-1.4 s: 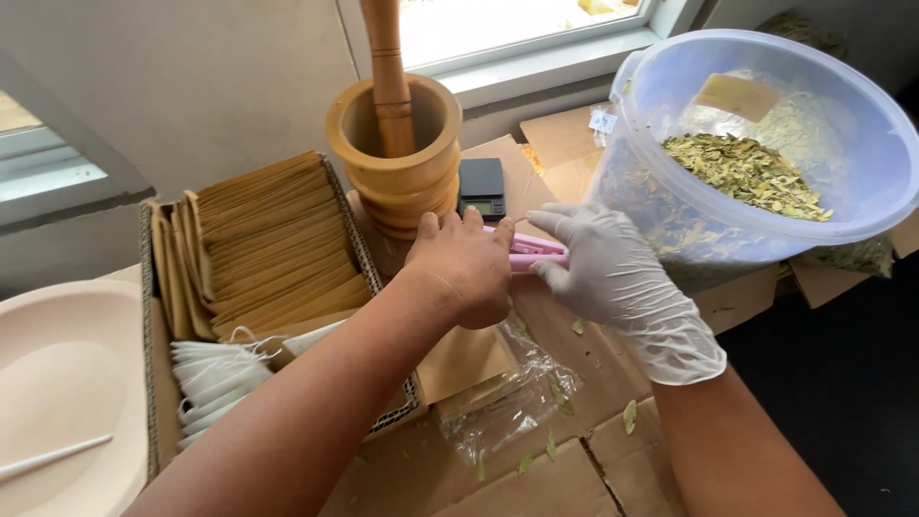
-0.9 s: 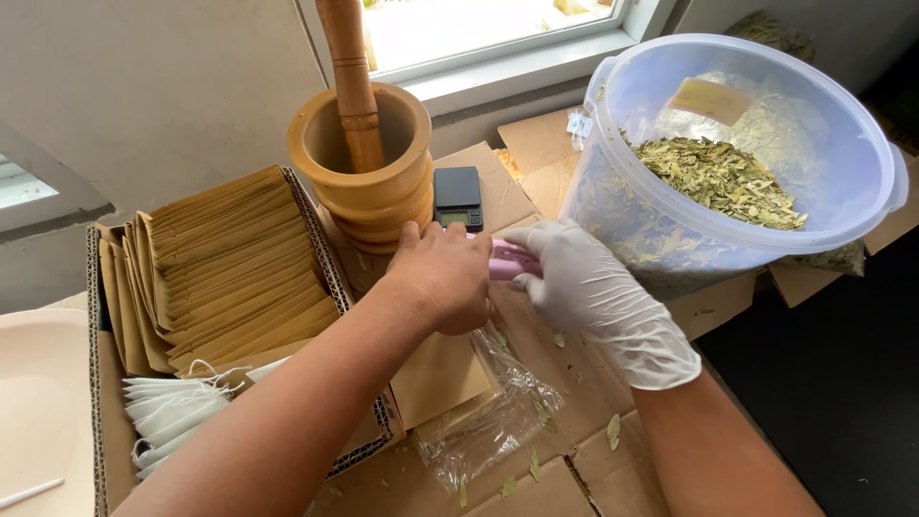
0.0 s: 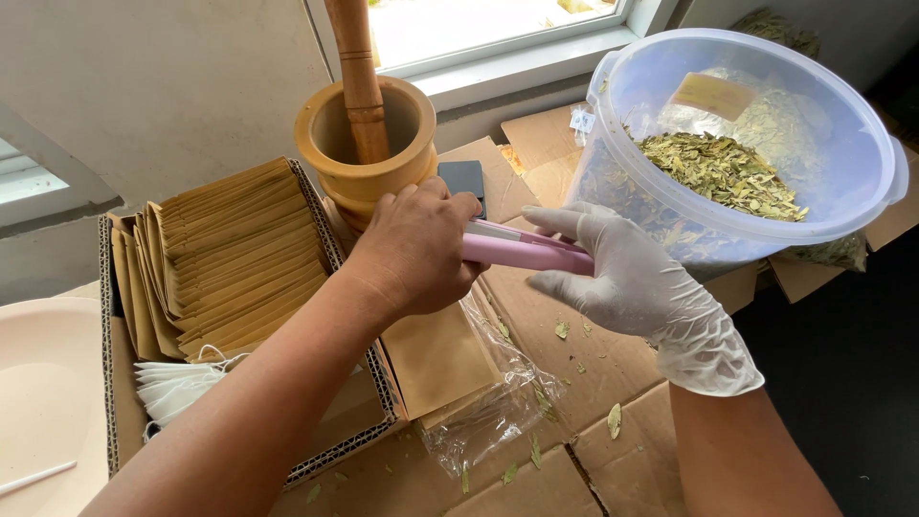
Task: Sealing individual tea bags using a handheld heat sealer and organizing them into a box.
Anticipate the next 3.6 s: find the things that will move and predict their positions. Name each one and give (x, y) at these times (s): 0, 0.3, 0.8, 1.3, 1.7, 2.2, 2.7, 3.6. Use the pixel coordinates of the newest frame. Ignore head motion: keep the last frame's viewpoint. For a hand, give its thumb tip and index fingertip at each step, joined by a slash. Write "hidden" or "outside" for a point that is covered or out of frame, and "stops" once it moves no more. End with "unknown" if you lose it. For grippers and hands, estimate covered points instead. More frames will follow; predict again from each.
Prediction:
pink handheld heat sealer: (517, 247) (493, 252) (391, 244) (273, 286) (295, 302) (291, 288) stops
white filled tea bag: (295, 369) (295, 369) (295, 369) (295, 369) (295, 369) (284, 368) (260, 381) (261, 373)
left hand: (480, 265)/(472, 214) (462, 274)/(459, 208) (334, 333)/(284, 216) (256, 370)/(244, 337) (270, 355)/(253, 359) (253, 360)/(242, 360) (237, 362)/(226, 367) (234, 352)/(222, 360)
right hand: (526, 284)/(517, 216) (492, 289)/(495, 216) (403, 282)/(363, 211) (290, 307)/(265, 252) (306, 322)/(283, 273) (305, 315)/(284, 258) (301, 316)/(276, 250) (309, 314)/(279, 250)

